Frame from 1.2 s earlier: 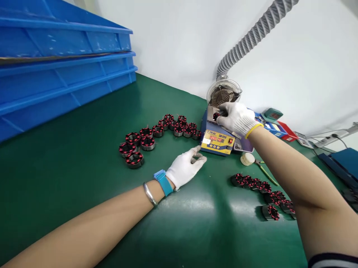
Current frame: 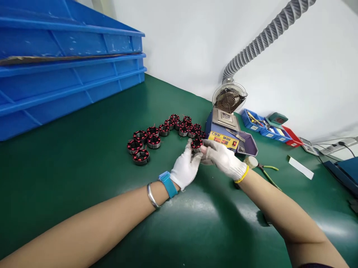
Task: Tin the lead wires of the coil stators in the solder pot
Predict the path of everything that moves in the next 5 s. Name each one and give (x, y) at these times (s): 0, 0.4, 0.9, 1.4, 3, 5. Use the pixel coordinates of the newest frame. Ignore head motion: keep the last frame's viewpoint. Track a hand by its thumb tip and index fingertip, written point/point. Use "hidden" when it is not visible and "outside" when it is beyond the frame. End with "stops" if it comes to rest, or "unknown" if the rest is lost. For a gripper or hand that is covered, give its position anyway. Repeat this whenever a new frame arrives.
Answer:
black stator with red coils: (196, 144) (223, 128) (234, 111) (237, 109) (265, 211) (265, 210)
black stator with red coils: (154, 141) (154, 141) (154, 141) (154, 141) hidden (195, 171)
left hand: (201, 156)/(194, 140) (215, 170)/(203, 142) (214, 169)/(207, 146) (214, 168)/(208, 146) (181, 149)/(161, 142) (205, 178)/(204, 159)

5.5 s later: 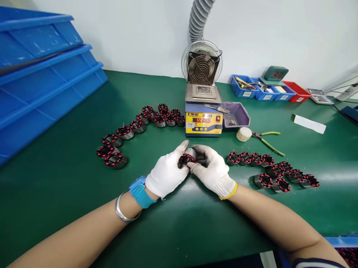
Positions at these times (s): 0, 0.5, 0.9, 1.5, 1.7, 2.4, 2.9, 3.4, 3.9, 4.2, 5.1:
black stator with red coils: (187, 158) (195, 151) (195, 151) (195, 151) (198, 149) (208, 69) (207, 70) (183, 105) (178, 138) (200, 102) (182, 145)
left hand: (185, 163)/(188, 144) (181, 152)/(180, 160) (185, 150)/(185, 159) (183, 152)/(178, 165) (159, 139)/(168, 149) (191, 150)/(192, 150) (192, 151)/(193, 152) (185, 144)/(183, 132) (182, 147)/(177, 129) (197, 159)/(186, 131) (189, 156)/(183, 130)
right hand: (189, 163)/(192, 148) (195, 155)/(200, 144) (193, 157)/(199, 145) (193, 156)/(199, 145) (197, 152)/(202, 142) (209, 80)/(209, 70) (210, 80)/(208, 71) (179, 103)/(187, 96) (171, 136)/(181, 144) (198, 104)/(199, 97) (180, 136)/(180, 131)

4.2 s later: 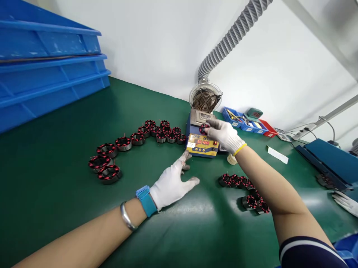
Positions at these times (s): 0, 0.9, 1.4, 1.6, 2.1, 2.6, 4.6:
black stator with red coils: (205, 129) (189, 164) (187, 169) (186, 167) (187, 170) (186, 169) (185, 180)
left hand: (198, 178)/(189, 151) (194, 175)/(190, 151) (192, 175)/(186, 162) (191, 174)/(183, 162) (191, 176)/(182, 164) (190, 175)/(181, 164) (191, 163)/(181, 185)
right hand: (204, 130)/(204, 124) (191, 157)/(186, 151) (197, 174)/(194, 167) (201, 172)/(197, 169) (201, 171)/(199, 168) (197, 171)/(195, 167) (196, 182)/(194, 181)

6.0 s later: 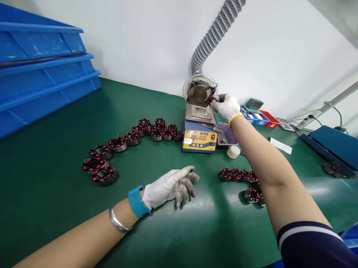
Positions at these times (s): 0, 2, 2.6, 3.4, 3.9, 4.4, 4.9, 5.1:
black stator with red coils: (211, 100) (248, 196) (248, 188) stops
black stator with red coils: (104, 176) (104, 176) (105, 175) (185, 173) (189, 169) (195, 162) stops
left hand: (193, 165)/(198, 180) (201, 180)/(198, 181) (124, 190)/(102, 174) (191, 176)/(188, 161) (189, 176)/(188, 175) (170, 154)/(175, 165) (185, 165)/(184, 163) (194, 180)/(194, 174)
right hand: (213, 104)/(215, 102) (246, 191)/(244, 187) (196, 231)/(186, 227) (189, 173)/(186, 163) (193, 171)/(195, 157) (196, 164)/(198, 155) (197, 161)/(194, 154) (198, 161)/(196, 153)

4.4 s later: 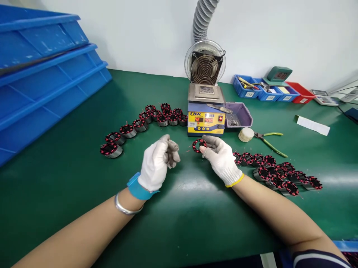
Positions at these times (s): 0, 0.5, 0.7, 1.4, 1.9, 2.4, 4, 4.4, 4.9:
black stator with red coils: (199, 146) (196, 145) (197, 145) (200, 144) (202, 143) (193, 146) hidden (201, 68) (201, 61)
left hand: (167, 137)/(177, 149) (187, 148)/(187, 147) (196, 164)/(198, 158) (172, 141)/(173, 146) (173, 144)/(175, 153) (189, 159)/(191, 164) (201, 158)/(200, 159) stops

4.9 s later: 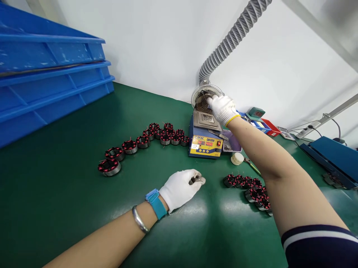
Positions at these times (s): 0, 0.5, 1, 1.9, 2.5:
black stator with red coils: (209, 100) (214, 105) (205, 114) (208, 123) (213, 111)
left hand: (202, 180)/(201, 180) (203, 179)/(201, 180) (197, 168)/(194, 159) (199, 172)/(189, 151) (199, 173)/(192, 154)
right hand: (216, 107)/(211, 103) (212, 114)/(212, 107) (203, 114)/(208, 106) (206, 125)/(208, 119) (212, 115)/(212, 108)

